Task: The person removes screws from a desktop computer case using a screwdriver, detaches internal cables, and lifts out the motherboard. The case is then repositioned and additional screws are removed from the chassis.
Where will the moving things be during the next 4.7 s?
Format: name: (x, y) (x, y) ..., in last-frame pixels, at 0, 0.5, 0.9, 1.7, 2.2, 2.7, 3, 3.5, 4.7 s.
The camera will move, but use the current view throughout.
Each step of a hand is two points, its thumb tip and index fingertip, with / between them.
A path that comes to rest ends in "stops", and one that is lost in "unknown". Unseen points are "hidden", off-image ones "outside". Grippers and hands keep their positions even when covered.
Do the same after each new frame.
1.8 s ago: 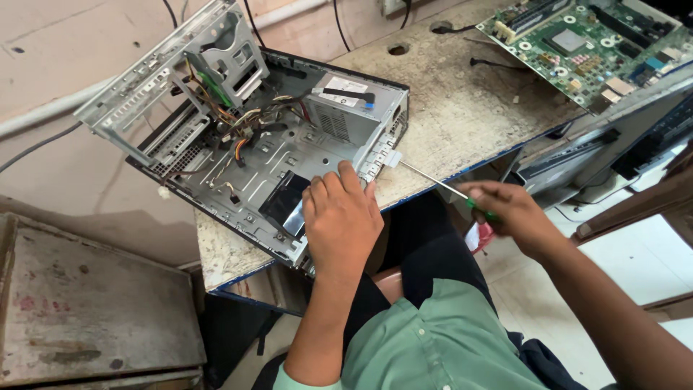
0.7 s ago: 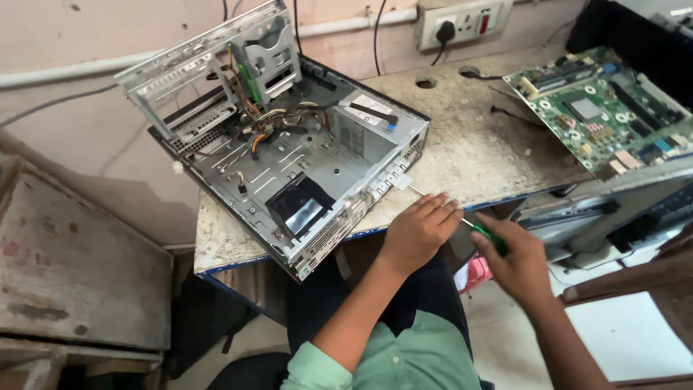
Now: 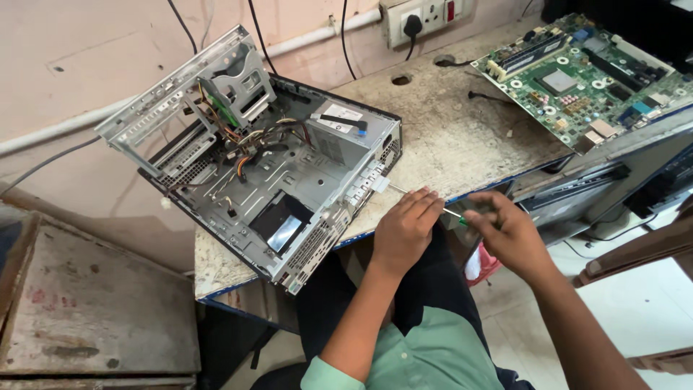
green-handled screwdriver: (453, 214) (452, 215) (454, 215) (442, 217) (453, 218) (502, 171) (502, 171) (486, 179) (517, 158)
right hand: (462, 223)/(472, 202) (460, 223)/(464, 206) (460, 223)/(471, 203) (449, 235)/(453, 236) (462, 231)/(461, 219) (504, 183)/(509, 177) (505, 181)/(511, 175) (490, 191)/(493, 181) (520, 164)/(528, 158)

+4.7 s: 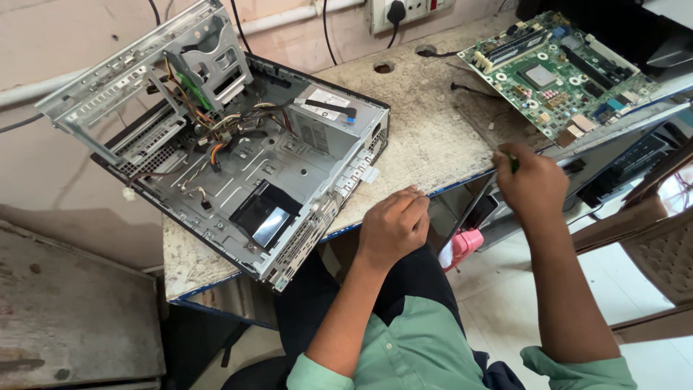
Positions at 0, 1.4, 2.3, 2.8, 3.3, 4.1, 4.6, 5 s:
green-handled screwdriver: (493, 149) (462, 136) (475, 143) (510, 143) (487, 167) (454, 207) (426, 193) (439, 202)
right hand: (496, 155)/(503, 150) (465, 145)/(470, 143) (478, 149)/(486, 148) (513, 155)/(517, 151) (489, 179)/(494, 174) (460, 219)/(461, 207) (437, 208)/(435, 196) (448, 218)/(447, 205)

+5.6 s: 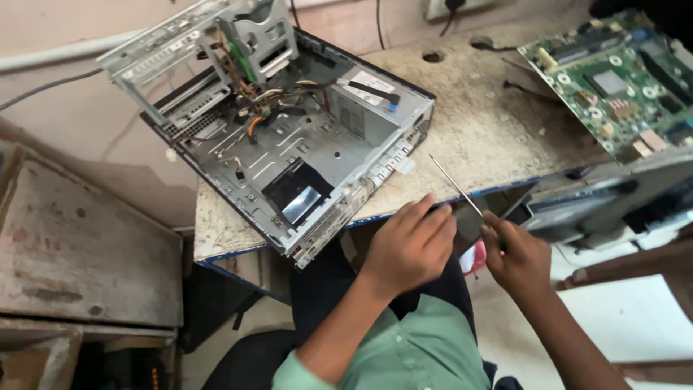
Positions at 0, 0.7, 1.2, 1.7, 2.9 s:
green-handled screwdriver: (476, 210) hidden hidden (347, 44) (337, 41)
left hand: (444, 234)/(446, 222) (279, 126)/(263, 100) (287, 133)/(268, 106) (277, 127)/(261, 109) (428, 138)/(431, 86)

